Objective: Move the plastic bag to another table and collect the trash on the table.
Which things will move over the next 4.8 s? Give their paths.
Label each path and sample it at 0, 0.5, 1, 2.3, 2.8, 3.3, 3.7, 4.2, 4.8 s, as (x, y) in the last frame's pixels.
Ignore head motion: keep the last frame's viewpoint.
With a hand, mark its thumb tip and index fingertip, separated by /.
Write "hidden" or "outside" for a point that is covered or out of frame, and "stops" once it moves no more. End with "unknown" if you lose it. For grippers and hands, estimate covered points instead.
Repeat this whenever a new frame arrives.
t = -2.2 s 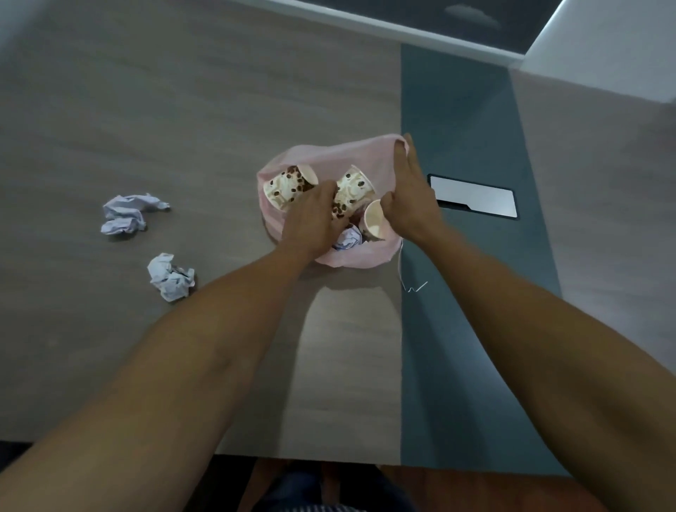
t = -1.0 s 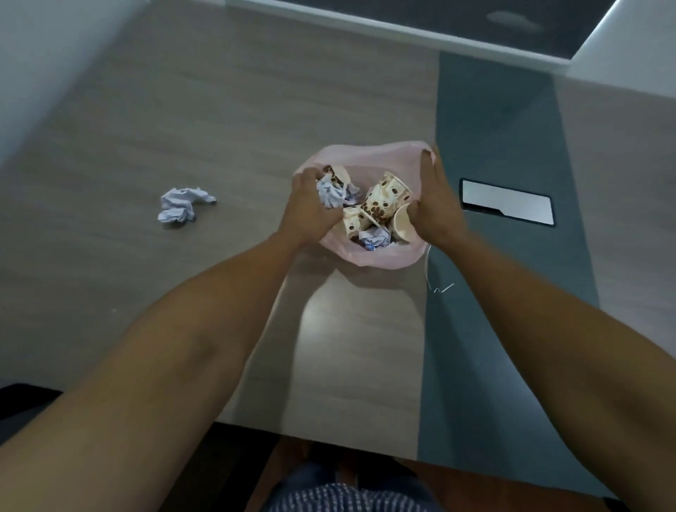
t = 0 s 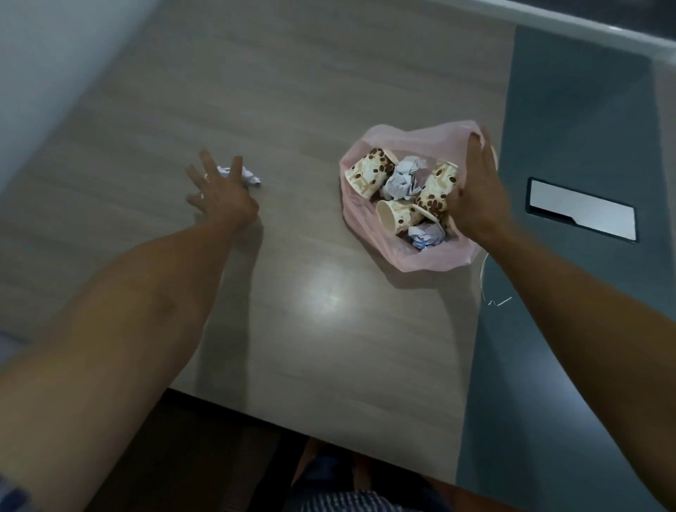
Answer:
pink plastic bag: (414, 196) (409, 198) (415, 192) (418, 187) (395, 224) (388, 167) (356, 235) (353, 246) (351, 285)
crumpled white paper ball: (404, 178) (404, 178) hidden (419, 173) (389, 208) (401, 145) (373, 221) hidden hidden
crumpled white paper ball: (243, 176) (283, 169) (494, 189) (525, 191) (484, 256) (493, 231) hidden hidden hidden
left hand: (247, 197)/(240, 165) (280, 187)/(281, 168) (454, 200)/(451, 178) (340, 151)/(339, 149) (340, 196)/(332, 142) (289, 205)/(291, 98) (286, 285)/(266, 185) (261, 328)/(234, 230) (263, 394)/(235, 333)
right hand: (460, 191)/(474, 134) (462, 196)/(474, 139) (505, 187)/(512, 140) (551, 203)/(546, 173) (489, 214)/(489, 221) (482, 208)/(504, 137) (417, 301)/(461, 203) (423, 330)/(481, 227) (428, 385)/(457, 338)

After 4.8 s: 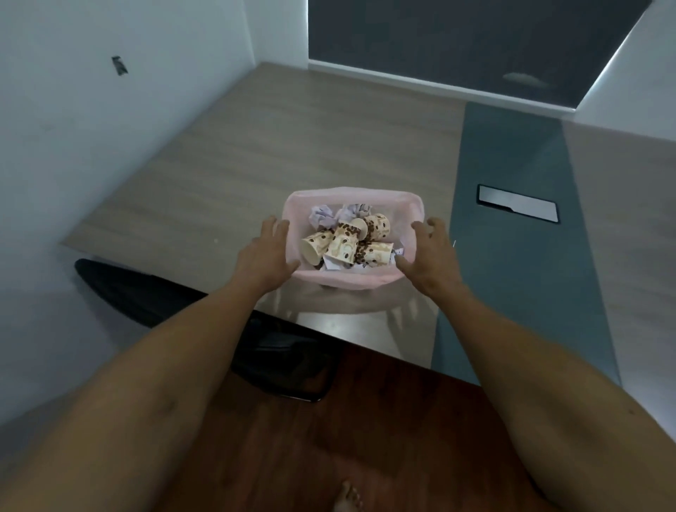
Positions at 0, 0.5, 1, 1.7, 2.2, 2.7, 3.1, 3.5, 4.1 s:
black mesh office chair: (248, 333) (221, 357) (224, 358) (141, 381) (84, 367) (76, 388) (100, 382) stops
crumpled white paper scrap: hidden hidden hidden hidden hidden (164, 398) (164, 398) (164, 398) (176, 391)
small crumpled white paper ball: hidden hidden hidden hidden (133, 375) (133, 375) (133, 375) (133, 375) (168, 368)
left hand: (296, 263)/(283, 222) (174, 303)/(161, 286) (158, 314)/(154, 306) (31, 331)/(15, 315) outside outside (56, 399)/(55, 384) (151, 412)/(145, 396) (171, 402)/(162, 391)
right hand: (398, 258)/(413, 228) (320, 350)/(316, 300) (291, 354)/(295, 343) (171, 416)/(176, 411) (32, 461)/(54, 448) (94, 456)/(80, 450) (175, 389)/(174, 385) (187, 370)/(185, 363) (184, 367)/(171, 359)

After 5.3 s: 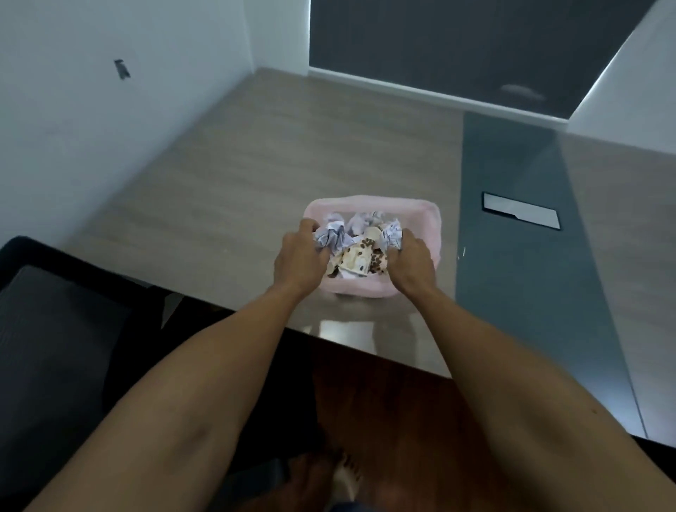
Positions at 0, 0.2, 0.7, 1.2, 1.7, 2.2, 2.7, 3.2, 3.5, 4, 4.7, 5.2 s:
black mesh office chair: (116, 369) (116, 369) (116, 369) (116, 369) (116, 369) (131, 386) (136, 386) (193, 394) (231, 375) (250, 354) (262, 364) (262, 364)
crumpled white paper scrap: (332, 234) (349, 226) (346, 220) (339, 228) stops
small crumpled white paper ball: (391, 234) (398, 231) (404, 237) (409, 242) stops
left hand: (327, 248)/(317, 232) (342, 234)/(335, 227) (342, 227)/(333, 215) (185, 266)/(184, 259) outside outside outside (73, 361)/(43, 346) (122, 345)/(98, 330) (156, 326)/(123, 304) (188, 314)/(173, 330) (297, 271)/(293, 273)
right hand: (393, 247)/(399, 233) (404, 247)/(406, 231) (391, 226)/(389, 222) (285, 281)/(285, 270) (107, 458)/(120, 402) outside/(54, 451) outside/(50, 453) (221, 444)/(213, 431) (269, 412)/(276, 395) (308, 364)/(320, 359) (343, 356)/(343, 344) (409, 280)/(413, 273)

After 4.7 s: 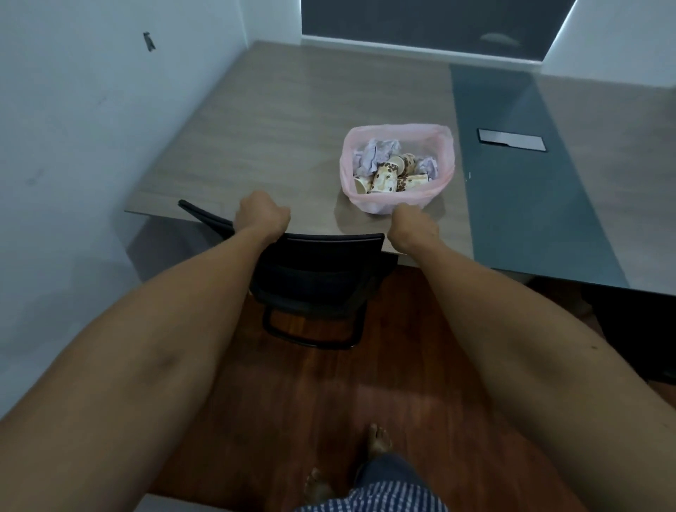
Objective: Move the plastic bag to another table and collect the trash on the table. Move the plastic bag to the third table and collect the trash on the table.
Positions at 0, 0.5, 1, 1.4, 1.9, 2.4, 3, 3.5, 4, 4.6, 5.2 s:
pink plastic bag: (396, 168) (396, 168) (395, 170) (387, 164) (320, 122) (95, 154) outside outside outside outside outside
crumpled white paper scrap: (367, 158) (367, 158) (367, 158) (366, 152) (312, 114) (71, 159) outside outside outside outside outside
small crumpled white paper ball: (426, 167) (426, 167) (426, 167) (422, 157) (357, 107) (155, 117) outside outside outside outside outside
left hand: (282, 208)/(271, 223) (356, 173)/(352, 176) (371, 163)/(355, 150) (357, 161)/(346, 137) (275, 130)/(258, 89) outside unknown
right hand: (404, 227)/(400, 223) (444, 170)/(445, 166) (438, 153)/(440, 148) (440, 147)/(432, 138) (378, 94)/(364, 71) (187, 96)/(143, 60) outside outside outside outside outside

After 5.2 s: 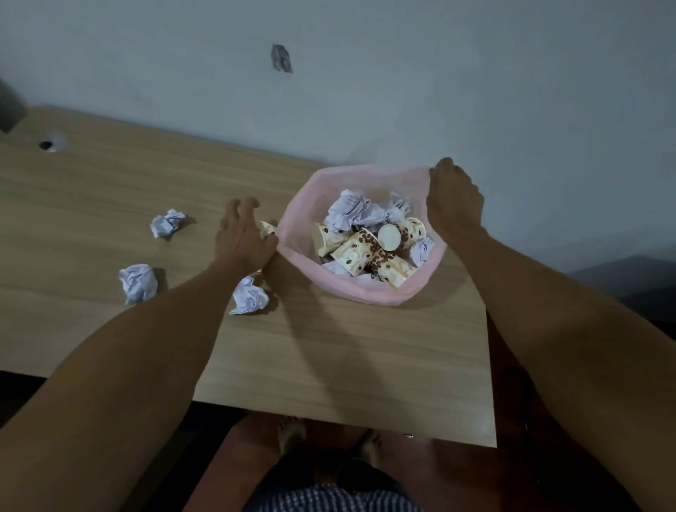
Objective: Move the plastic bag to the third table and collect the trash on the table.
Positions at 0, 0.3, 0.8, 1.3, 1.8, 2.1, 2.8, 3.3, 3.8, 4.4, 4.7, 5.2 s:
pink plastic bag: (364, 234) (363, 236) (362, 233) (363, 232) (352, 236) (357, 236) (370, 237) (364, 232) (263, 192) (258, 204) (254, 203) (252, 200)
crumpled white paper scrap: (349, 210) (349, 210) (349, 210) (349, 210) (349, 210) (349, 210) (349, 210) (341, 211) (233, 179) (226, 184) stops
patterned paper cup: (263, 231) (265, 235) (384, 204) (382, 210) (382, 210) (382, 210) (382, 210) (381, 211) (279, 177) stops
crumpled white paper ball: (249, 297) (249, 297) (249, 297) (249, 297) (254, 292) (298, 255) (392, 270) (384, 268) (283, 231) (295, 242) stops
small crumpled white paper ball: (167, 223) (167, 223) (167, 223) (167, 223) (167, 223) (167, 223) (167, 223) (167, 223) (167, 223) (178, 221) (148, 192) (274, 200)
left hand: (272, 239)/(257, 209) (275, 246)/(252, 213) (382, 232)/(367, 200) (352, 235)/(344, 216) (265, 310)/(258, 279) (303, 272)/(294, 234) (367, 249)/(353, 233) (299, 240)/(287, 229) (196, 213)/(197, 193) (175, 225)/(173, 205) (156, 198)/(148, 185) (276, 217)/(270, 197)
right hand: (441, 174)/(444, 175) (437, 182)/(439, 184) (435, 169)/(438, 178) (416, 171)/(417, 182) (399, 180)/(401, 190) (408, 178)/(409, 192) (431, 183)/(431, 194) (423, 167)/(423, 172) (325, 117)/(327, 124) (315, 136)/(324, 141) (306, 140)/(313, 145) (304, 129)/(310, 133)

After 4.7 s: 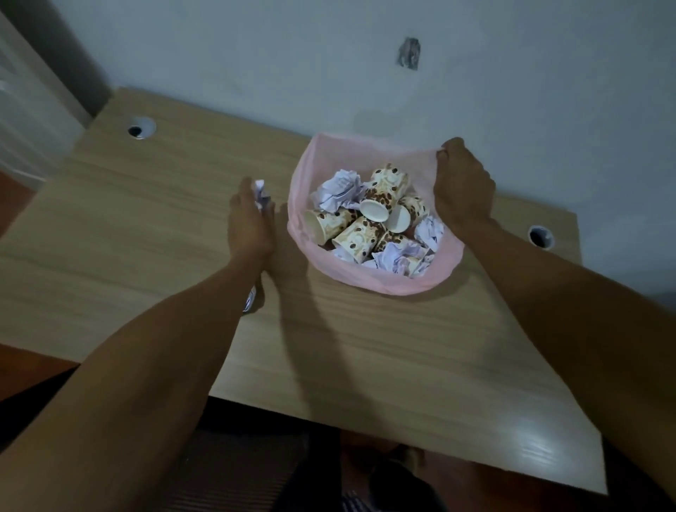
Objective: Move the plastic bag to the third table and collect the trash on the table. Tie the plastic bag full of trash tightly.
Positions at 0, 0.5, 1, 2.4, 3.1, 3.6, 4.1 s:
pink plastic bag: (372, 214) (374, 212) (373, 213) (381, 216) (450, 217) (543, 214) (559, 213)
patterned paper cup: (384, 191) (384, 191) (384, 191) (384, 191) (430, 193) hidden hidden
small crumpled white paper ball: (260, 194) (408, 217) (425, 241) (425, 241) hidden hidden hidden
left hand: (269, 202)/(260, 186) (408, 236)/(402, 212) (289, 253)/(277, 233) (329, 203)/(286, 180) (356, 118)/(350, 123) (430, 101)/(417, 92) (447, 61)/(449, 54)
right hand: (449, 152)/(449, 156) (454, 142)/(453, 144) (430, 162)/(431, 167) (444, 198)/(469, 170) (567, 166)/(591, 157) outside outside

